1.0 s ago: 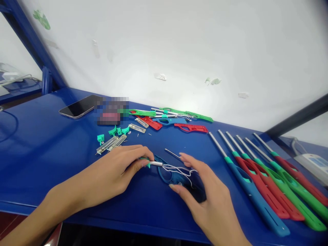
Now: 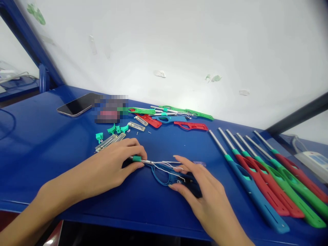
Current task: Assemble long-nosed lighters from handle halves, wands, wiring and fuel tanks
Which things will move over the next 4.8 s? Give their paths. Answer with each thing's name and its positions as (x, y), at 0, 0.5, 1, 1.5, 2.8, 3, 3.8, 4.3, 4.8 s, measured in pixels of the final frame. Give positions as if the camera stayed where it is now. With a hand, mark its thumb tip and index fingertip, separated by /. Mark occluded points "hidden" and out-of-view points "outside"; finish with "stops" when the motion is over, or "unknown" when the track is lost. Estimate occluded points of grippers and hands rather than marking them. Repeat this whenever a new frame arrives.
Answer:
right hand: (175, 180)/(174, 157) (174, 181)/(173, 160) (176, 177)/(173, 180) (179, 174)/(175, 176) (179, 174)/(181, 177) (180, 172)/(184, 179) (184, 172)/(186, 180) (183, 176)/(180, 175) (182, 175)/(179, 181)

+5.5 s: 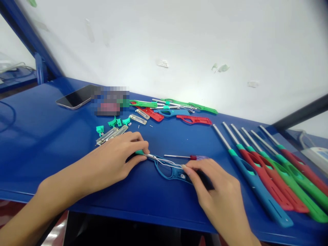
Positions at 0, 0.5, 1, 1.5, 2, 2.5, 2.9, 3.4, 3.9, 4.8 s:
blue lighter handle half: (178, 173) (178, 173) (178, 173) (181, 176) (182, 178) stops
metal wand with green collar and wiring: (140, 152) (140, 153) (140, 153) (142, 155) (144, 157) (144, 158) (145, 159) (140, 161) stops
left hand: (147, 153)/(146, 158) (147, 154)/(146, 158) (147, 154)/(147, 157) (149, 155)/(149, 161) (150, 159)/(151, 163) (151, 161)/(155, 162) (166, 167)/(170, 166) (162, 163)/(166, 169) (161, 164)/(168, 167) (160, 163)/(164, 166)
right hand: (188, 166)/(185, 170) (187, 166)/(185, 169) (185, 166)/(184, 170) (188, 165)/(186, 168) (187, 165)/(186, 163) (181, 166)/(181, 161) (181, 167)/(181, 162) (194, 161)/(189, 162) (192, 163)/(184, 161) (189, 163)/(180, 162)

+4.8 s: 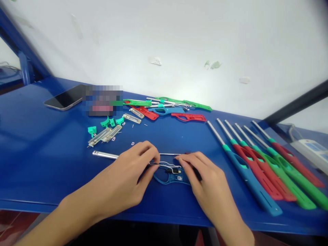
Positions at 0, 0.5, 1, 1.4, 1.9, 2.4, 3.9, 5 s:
blue lighter handle half: (177, 178) (178, 177) (176, 178) (177, 178) (178, 179) (175, 178) (184, 179) (185, 180)
left hand: (155, 162)/(158, 165) (156, 161)/(159, 167) (157, 163)/(159, 167) (157, 164)/(158, 168) (160, 166)/(159, 170) (159, 165)/(159, 171) (166, 164)/(173, 162) (166, 163)/(155, 167)
right hand: (183, 161)/(175, 160) (184, 160)/(177, 159) (182, 179)/(178, 180) (181, 178)/(179, 184) (183, 173)/(184, 181) (178, 178)/(180, 184) (184, 173)/(182, 170) (185, 171)/(179, 167)

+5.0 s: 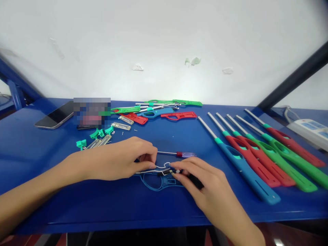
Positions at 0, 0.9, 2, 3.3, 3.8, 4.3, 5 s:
left hand: (155, 167)/(145, 172) (168, 168)/(168, 175) (174, 163)/(170, 171) (169, 163)/(176, 168) (170, 164)/(172, 169) (168, 162)/(174, 169) (170, 166)/(174, 170)
right hand: (176, 172)/(169, 169) (178, 172)/(172, 173) (185, 169)/(176, 173) (183, 169)/(177, 173) (179, 172)/(176, 175) (185, 167)/(179, 168) (187, 166)/(181, 167)

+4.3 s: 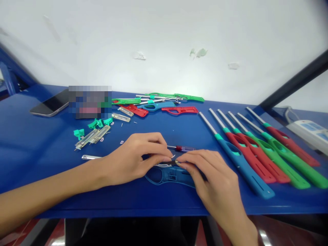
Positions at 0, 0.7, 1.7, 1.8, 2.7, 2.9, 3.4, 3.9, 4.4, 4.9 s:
left hand: (168, 155)/(173, 162) (169, 159)/(173, 163) (170, 160)/(178, 162) (170, 160)/(180, 161) (171, 163)/(179, 164) (170, 163)/(180, 162) (171, 163)/(178, 165) (170, 161)/(179, 163) (171, 159)/(182, 161) (171, 162)/(182, 163)

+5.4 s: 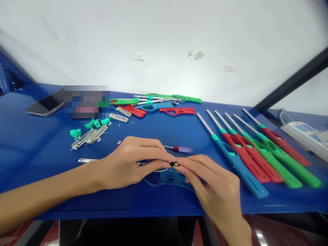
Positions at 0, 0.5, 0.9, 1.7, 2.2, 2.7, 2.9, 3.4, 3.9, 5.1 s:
left hand: (169, 163)/(178, 164) (171, 161)/(176, 163) (171, 159)/(173, 164) (172, 159)/(173, 164) (172, 166)/(174, 168) (174, 169)/(173, 168) (174, 170)/(172, 167) (172, 168)/(171, 170) (170, 162)/(178, 170) (166, 158)/(179, 168)
right hand: (182, 165)/(175, 164) (181, 165)/(174, 165) (182, 165)/(175, 165) (179, 165)/(173, 166) (180, 168)/(174, 169) (181, 169)/(172, 167) (183, 169)/(173, 168) (182, 169)/(173, 168) (182, 167)/(174, 166) (194, 153)/(192, 151)

